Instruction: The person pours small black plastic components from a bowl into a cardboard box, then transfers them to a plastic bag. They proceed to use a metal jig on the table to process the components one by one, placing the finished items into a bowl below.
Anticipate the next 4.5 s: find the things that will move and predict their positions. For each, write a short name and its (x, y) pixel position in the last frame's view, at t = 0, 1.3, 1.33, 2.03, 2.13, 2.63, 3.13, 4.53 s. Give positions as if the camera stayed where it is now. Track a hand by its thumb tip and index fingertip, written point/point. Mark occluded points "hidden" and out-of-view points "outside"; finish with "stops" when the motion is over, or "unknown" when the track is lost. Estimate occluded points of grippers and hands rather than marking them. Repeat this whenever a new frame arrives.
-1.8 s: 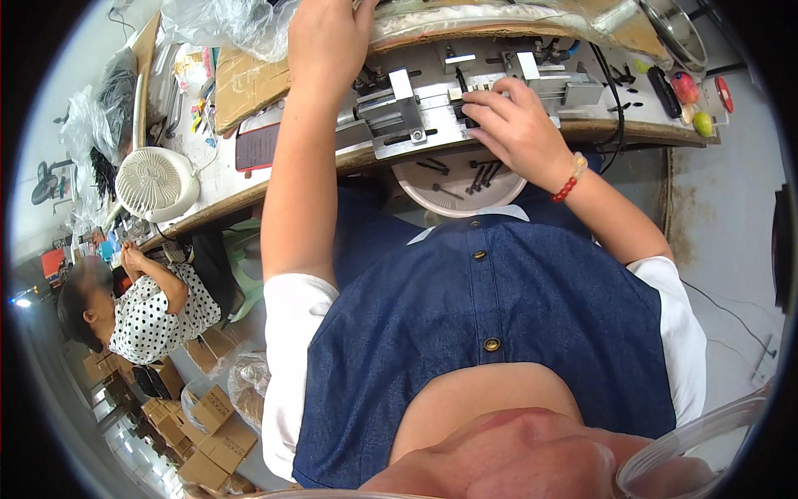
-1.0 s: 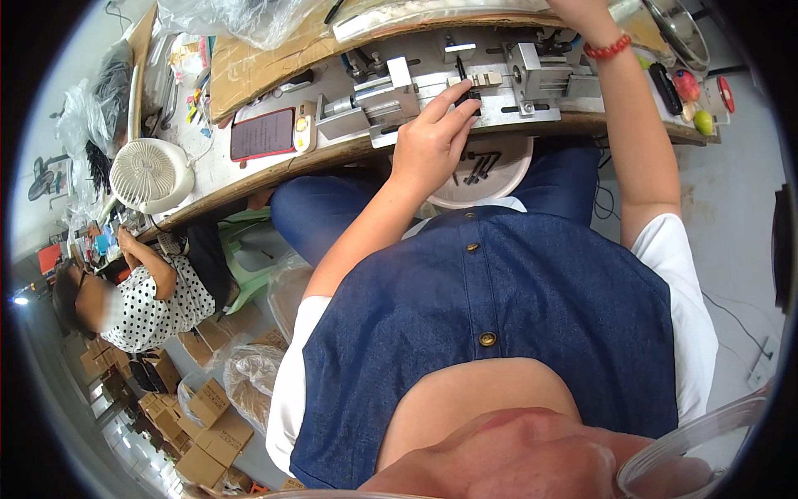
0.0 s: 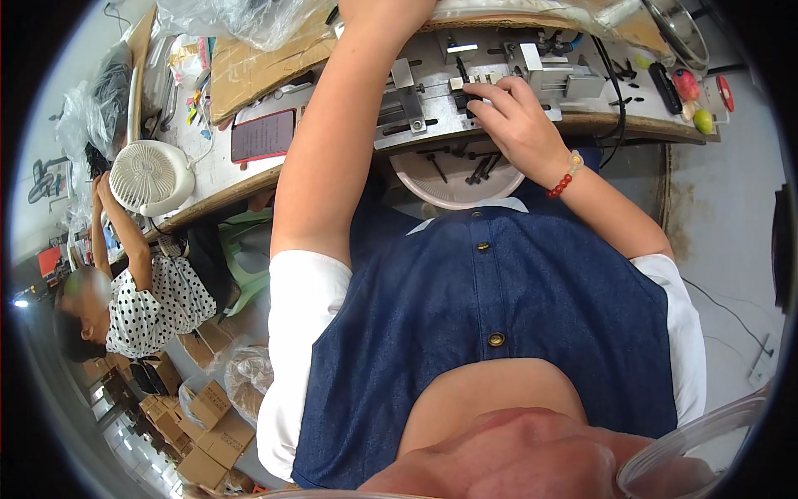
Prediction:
black plastic stem component: hidden hidden hidden (472, 90) (469, 85) (470, 112) hidden hidden
black plastic stem component: hidden hidden hidden hidden hidden (487, 76) (466, 86) hidden
left hand: outside outside outside (474, 123)/(480, 106) (474, 121)/(478, 104) (426, 23)/outside outside outside
right hand: (487, 120)/(475, 105) (489, 122)/(479, 107) (488, 121)/(476, 106) outside outside (503, 104)/(500, 87) (483, 121)/(475, 106) (491, 121)/(485, 105)

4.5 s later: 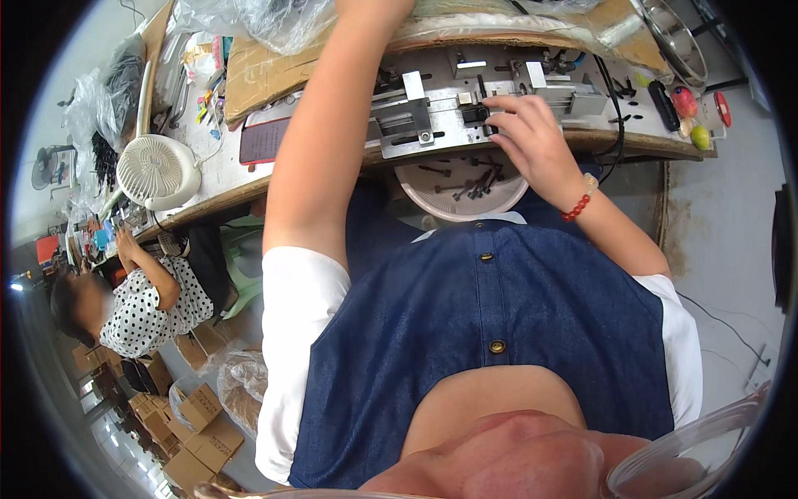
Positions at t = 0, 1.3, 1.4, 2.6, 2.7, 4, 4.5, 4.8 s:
black plastic stem component: hidden hidden hidden outside (418, 4) (484, 127) hidden hidden
black plastic stem component: hidden hidden hidden hidden hidden (527, 96) (482, 99) (479, 143)
left hand: outside (483, 135)/(490, 114) (484, 135)/(490, 113) outside (436, 19)/outside (485, 98)/(482, 77) outside (471, 96)/(473, 73)
right hand: (500, 135)/(495, 120) (530, 15)/outside (532, 22)/(530, 5) (498, 66)/(492, 45) outside (529, 113)/(525, 88) (492, 137)/(484, 120) (501, 22)/(495, 5)

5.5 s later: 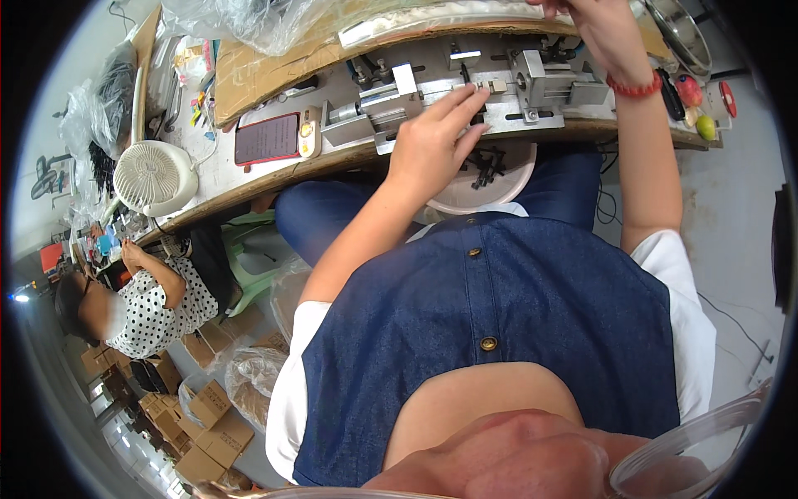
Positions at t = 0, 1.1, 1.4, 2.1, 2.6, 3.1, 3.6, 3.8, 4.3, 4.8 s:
black plastic stem component: hidden hidden hidden hidden (360, 2) (413, 27) (467, 85) (465, 82) hidden hidden
left hand: (479, 118)/(483, 94) (469, 120)/(479, 99) (474, 129)/(480, 111) outside outside (415, 45)/(412, 23) (479, 124)/(481, 106) (479, 124)/(481, 100) outside (466, 108)/(475, 86)
right hand: outside outside outside (492, 128)/(489, 113) (480, 122)/(478, 104) outside outside (535, 9)/outside (487, 127)/(481, 115) (477, 20)/(477, 2)

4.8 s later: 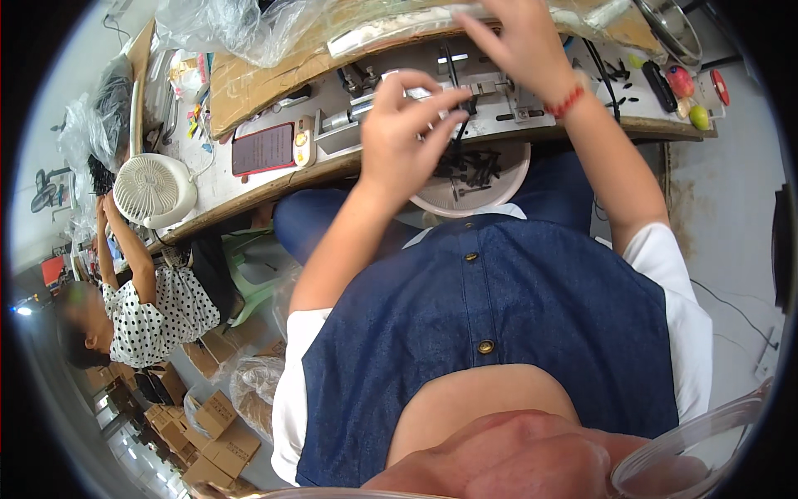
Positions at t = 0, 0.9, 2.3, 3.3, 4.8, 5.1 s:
left hand: (455, 111)/(462, 87) outside (472, 129)/(472, 111) outside (466, 131)/(470, 114) (470, 129)/(473, 111)
right hand: (462, 22)/(461, 4) (483, 130)/(477, 113) outside outside outside outside

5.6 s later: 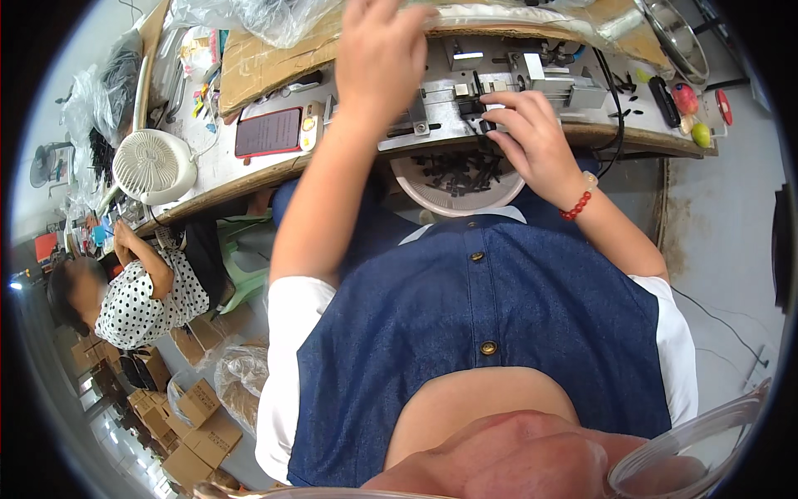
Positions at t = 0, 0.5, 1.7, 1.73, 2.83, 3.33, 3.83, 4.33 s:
black plastic stem component: hidden outside (476, 114) (474, 112) hidden hidden hidden hidden
black plastic stem component: hidden hidden (503, 52) (508, 85) hidden hidden hidden hidden
black plastic stem component: hidden hidden hidden hidden (472, 90) (471, 115) hidden hidden
black plastic stem component: hidden hidden hidden hidden hidden (509, 43) (472, 92) hidden
left hand: (417, 29)/(430, 17) (415, 20)/(420, 2) (467, 111)/(472, 93) (456, 90)/(464, 77) (479, 127)/(480, 113) (447, 75)/(466, 58) outside (467, 116)/(471, 93)
right hand: (494, 133)/(488, 116) (491, 107)/(485, 92) (519, 73)/(518, 57) (512, 94)/(510, 77) outside (526, 70)/(519, 56) (486, 129)/(477, 113) outside

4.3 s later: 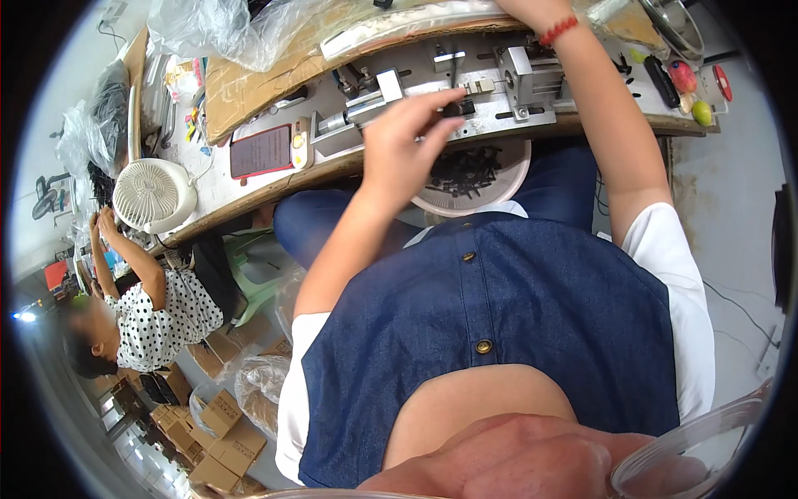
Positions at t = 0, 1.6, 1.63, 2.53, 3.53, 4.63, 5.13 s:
black plastic stem component: hidden hidden hidden hidden (438, 102) (454, 85) hidden
black plastic stem component: hidden hidden hidden hidden hidden outside (458, 94)
left hand: (456, 119)/(458, 95) (459, 127)/(464, 108) (463, 132)/(466, 114) outside (443, 116)/(442, 94) (471, 129)/(471, 99) (365, 6)/(353, 0)
right hand: outside outside outside (481, 131)/(471, 117) outside outside (478, 131)/(469, 117)

